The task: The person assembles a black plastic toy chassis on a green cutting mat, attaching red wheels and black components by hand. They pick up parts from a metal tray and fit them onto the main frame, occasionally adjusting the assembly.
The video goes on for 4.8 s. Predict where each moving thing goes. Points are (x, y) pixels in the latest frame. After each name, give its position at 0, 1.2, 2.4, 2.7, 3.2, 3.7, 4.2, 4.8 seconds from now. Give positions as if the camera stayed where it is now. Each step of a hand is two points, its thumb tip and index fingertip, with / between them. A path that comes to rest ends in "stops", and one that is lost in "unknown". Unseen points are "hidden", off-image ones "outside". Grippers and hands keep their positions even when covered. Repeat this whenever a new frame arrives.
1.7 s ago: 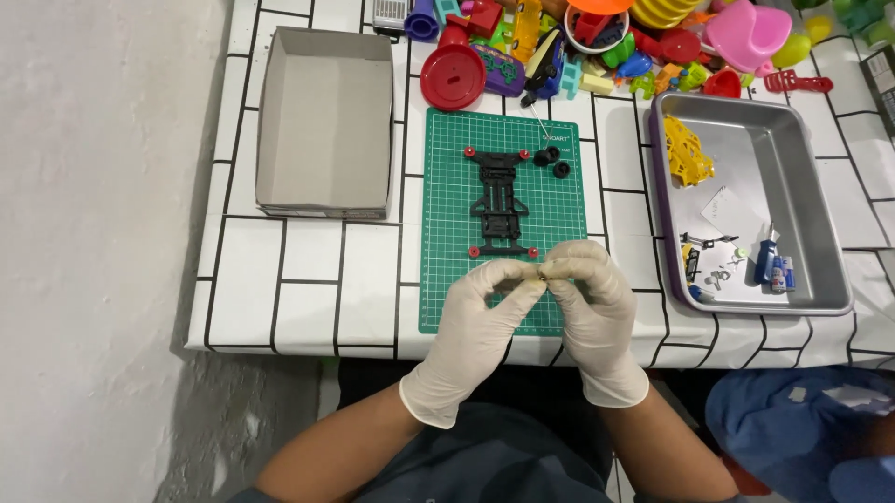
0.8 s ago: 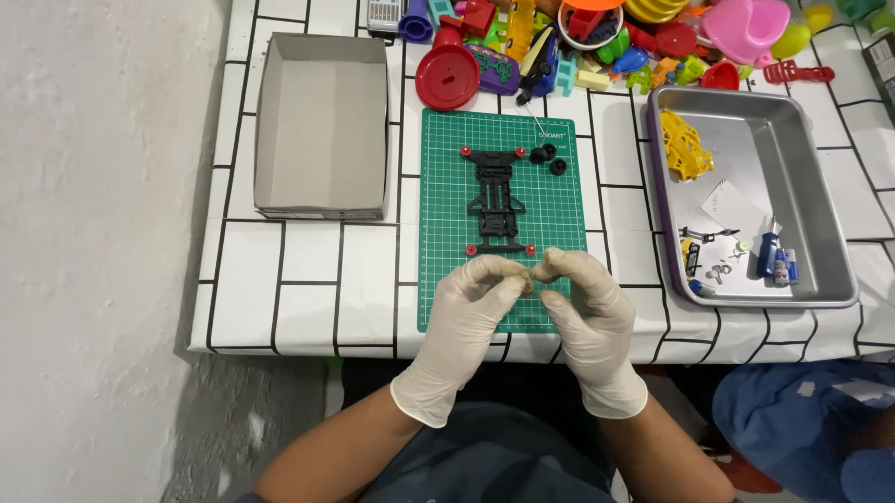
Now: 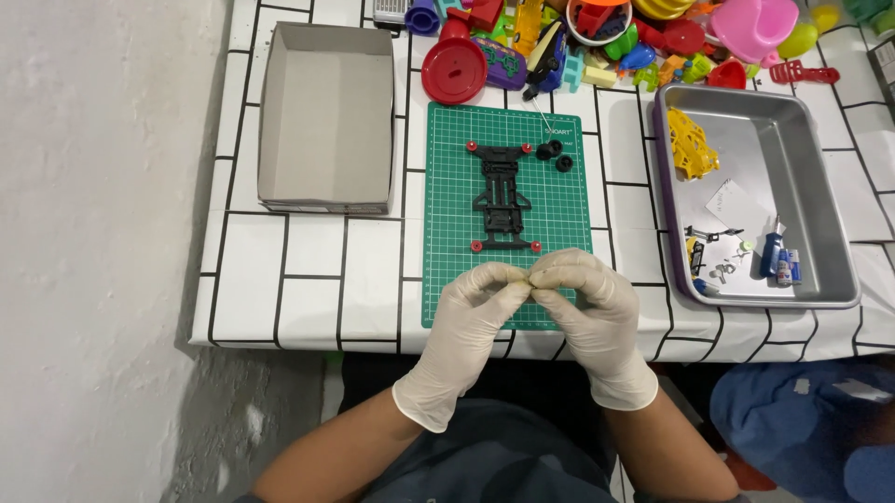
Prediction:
left hand: (533, 284)/(533, 279) (439, 235)/(450, 229) (466, 251)/(461, 225) stops
right hand: (524, 289)/(535, 283) (489, 248)/(486, 241) (494, 248)/(492, 238) (494, 248)/(494, 239) (492, 246)/(495, 241) (488, 246)/(495, 244) (492, 245)/(489, 238) (490, 246)/(499, 242)

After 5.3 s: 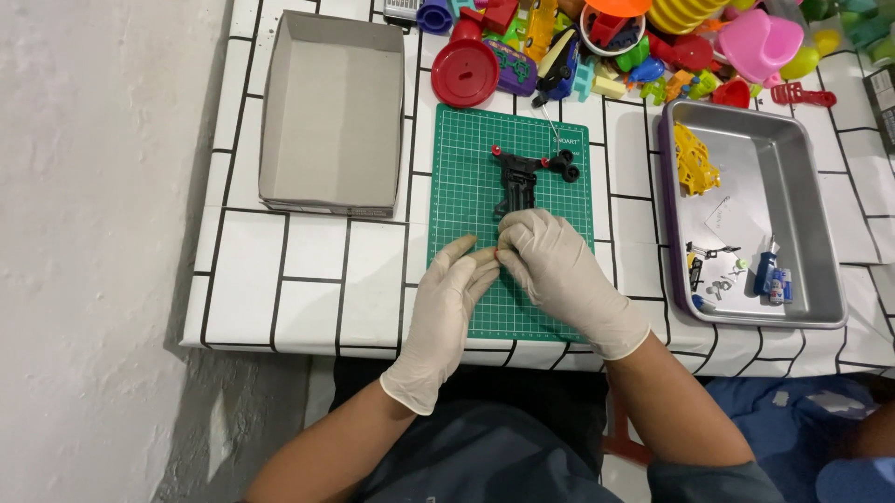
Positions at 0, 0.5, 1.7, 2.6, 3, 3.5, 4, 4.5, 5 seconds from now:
black toy car chassis with red rollers: (517, 200) (516, 201) (520, 211) (520, 211) (520, 211) (520, 211) (519, 208) (514, 195) (503, 179)
black wheel on a metal axle: (555, 165) (555, 165) (555, 165) (555, 165) (555, 165) (555, 165) (563, 167) (598, 148) (607, 154)
left hand: (473, 259)/(471, 235) (470, 257)/(467, 235) (629, 299)/(616, 301) (627, 319)/(631, 297) (543, 174)/(511, 74) (513, 164)/(486, 184) (518, 197)/(493, 200) (503, 181)/(491, 187) (502, 163)/(489, 158)
right hand: (498, 254)/(509, 252) (501, 261)/(499, 245) (710, 338)/(615, 228) (704, 278)/(631, 206) (624, 136)/(633, 96) (561, 173)/(564, 143) (558, 169)/(562, 156) (604, 144)/(613, 130) (606, 156)/(613, 141)

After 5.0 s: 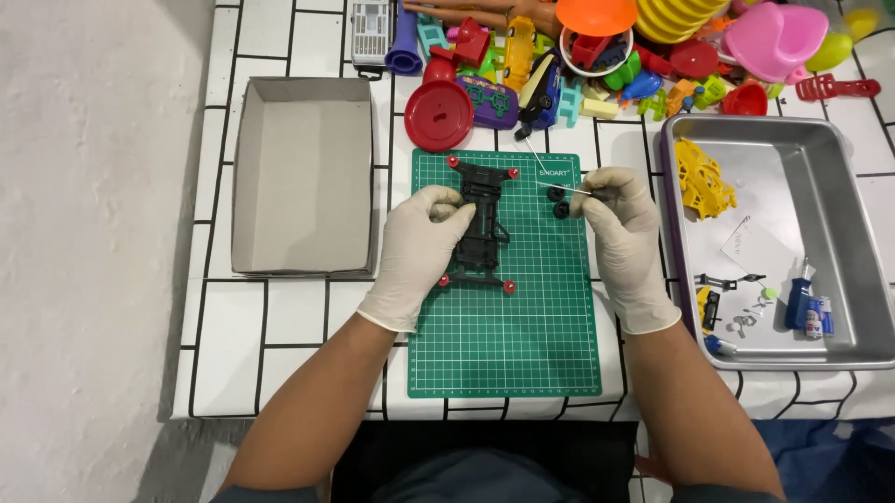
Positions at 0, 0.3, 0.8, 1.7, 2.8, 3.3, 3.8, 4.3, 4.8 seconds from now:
black toy car chassis with red rollers: (480, 226) (483, 217) (482, 215) (488, 228) (489, 227) (485, 221) (493, 211) (501, 218) (501, 221)
black wheel on a metal axle: (589, 193) (592, 186) (541, 217) (524, 245) hidden hidden hidden hidden hidden
tiny metal fitting: hidden hidden hidden hidden (752, 328) (647, 248) (524, 164) (508, 181) (496, 185)
left hand: (475, 211)/(463, 204) (473, 198)/(461, 181) (474, 199)/(467, 182) (483, 211)/(473, 185) (484, 212)/(472, 183) (476, 201)/(466, 177) (487, 195)/(475, 171) (498, 204)/(488, 177) (501, 207)/(492, 180)
right hand: (584, 199)/(593, 180) (591, 185)/(587, 171) (531, 230)/(540, 206) (609, 217)/(611, 211) (769, 340)/(755, 352) (648, 256)/(659, 244) (523, 165)/(535, 141) (517, 187)/(516, 182) (509, 187)/(510, 186)

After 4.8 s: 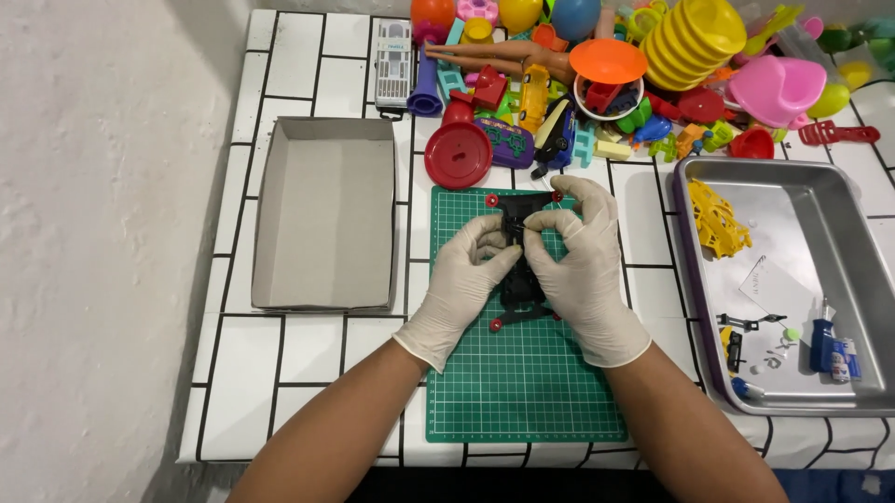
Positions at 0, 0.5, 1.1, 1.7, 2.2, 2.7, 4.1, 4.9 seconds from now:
black toy car chassis with red rollers: (522, 261) (520, 266) (507, 274) (509, 277) (506, 279) (503, 280) (500, 290) (508, 292)
small black plastic cover piece: (734, 351) (734, 351) (734, 351) (734, 351) (734, 351) (734, 351) (738, 352) (673, 308)
left hand: (522, 247)/(512, 221) (517, 240)/(512, 224) (499, 232)/(501, 233) (504, 236)/(504, 236) (502, 238)/(503, 241) (494, 239)/(492, 235) (499, 250)/(499, 252) (506, 250)/(503, 248)
right hand: (531, 229)/(533, 227) (534, 231)/(534, 232) (523, 246)/(528, 219) (523, 249)/(525, 215) (522, 247)/(524, 218) (518, 252)/(518, 220) (743, 371)/(745, 357) (697, 312)/(680, 313)

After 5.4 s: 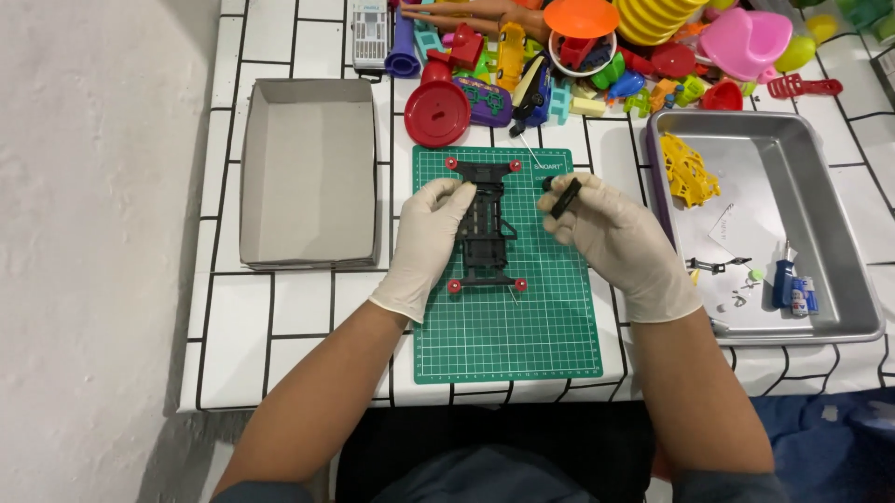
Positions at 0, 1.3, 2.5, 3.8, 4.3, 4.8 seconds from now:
black toy car chassis with red rollers: (484, 226) (493, 243) (499, 244) stops
small black plastic cover piece: (565, 198) (557, 215) (538, 242) (506, 187) (499, 195) (495, 197)
left hand: (478, 186)/(476, 187) (481, 205)/(485, 207) (479, 228)/(473, 199) (499, 190)/(493, 185) (489, 207)/(492, 192) (487, 207)/(490, 196)
right hand: (581, 187)/(557, 185) (546, 216)/(555, 210) (522, 242)/(524, 232) (522, 182)/(517, 173) (518, 207)/(508, 187) (516, 206)/(503, 193)

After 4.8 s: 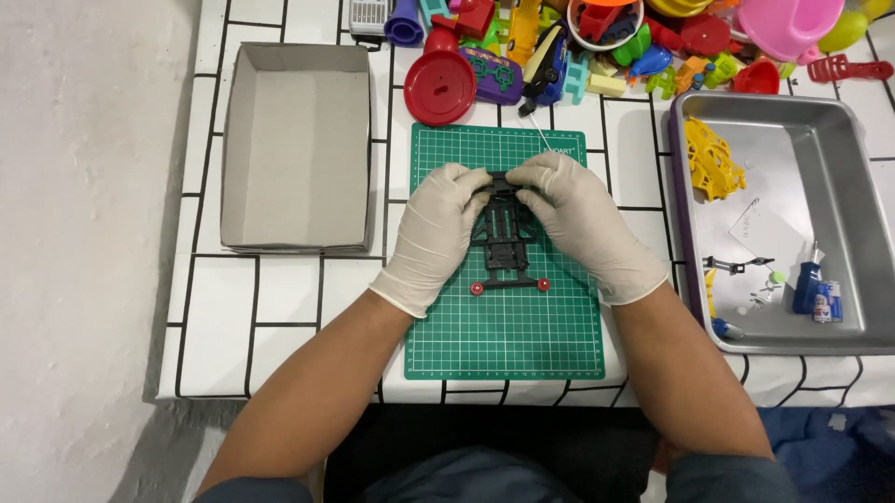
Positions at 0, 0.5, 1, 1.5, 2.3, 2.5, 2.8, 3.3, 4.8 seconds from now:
black toy car chassis with red rollers: (503, 232) (504, 233) (502, 231) (505, 232) (496, 221) (498, 212) (490, 208) (492, 203) (505, 204)
small black plastic cover piece: (499, 183) (498, 183) (496, 183) (496, 184) (498, 178) (498, 172) (499, 167) (503, 166) (517, 169)
left hand: (491, 193)/(494, 181) (489, 197)/(490, 187) (486, 193)/(489, 187) (489, 191)/(489, 192) (482, 180)/(483, 165) (477, 174)/(466, 161) (480, 166)/(455, 157) (487, 158)/(463, 149) (510, 173)/(501, 167)
right hand: (522, 193)/(508, 179) (519, 194)/(508, 183) (515, 195)/(506, 182) (516, 196)/(506, 185) (514, 194)/(510, 172) (514, 187)/(518, 163) (512, 177)/(535, 150) (515, 177)/(532, 151) (516, 185)/(529, 169)

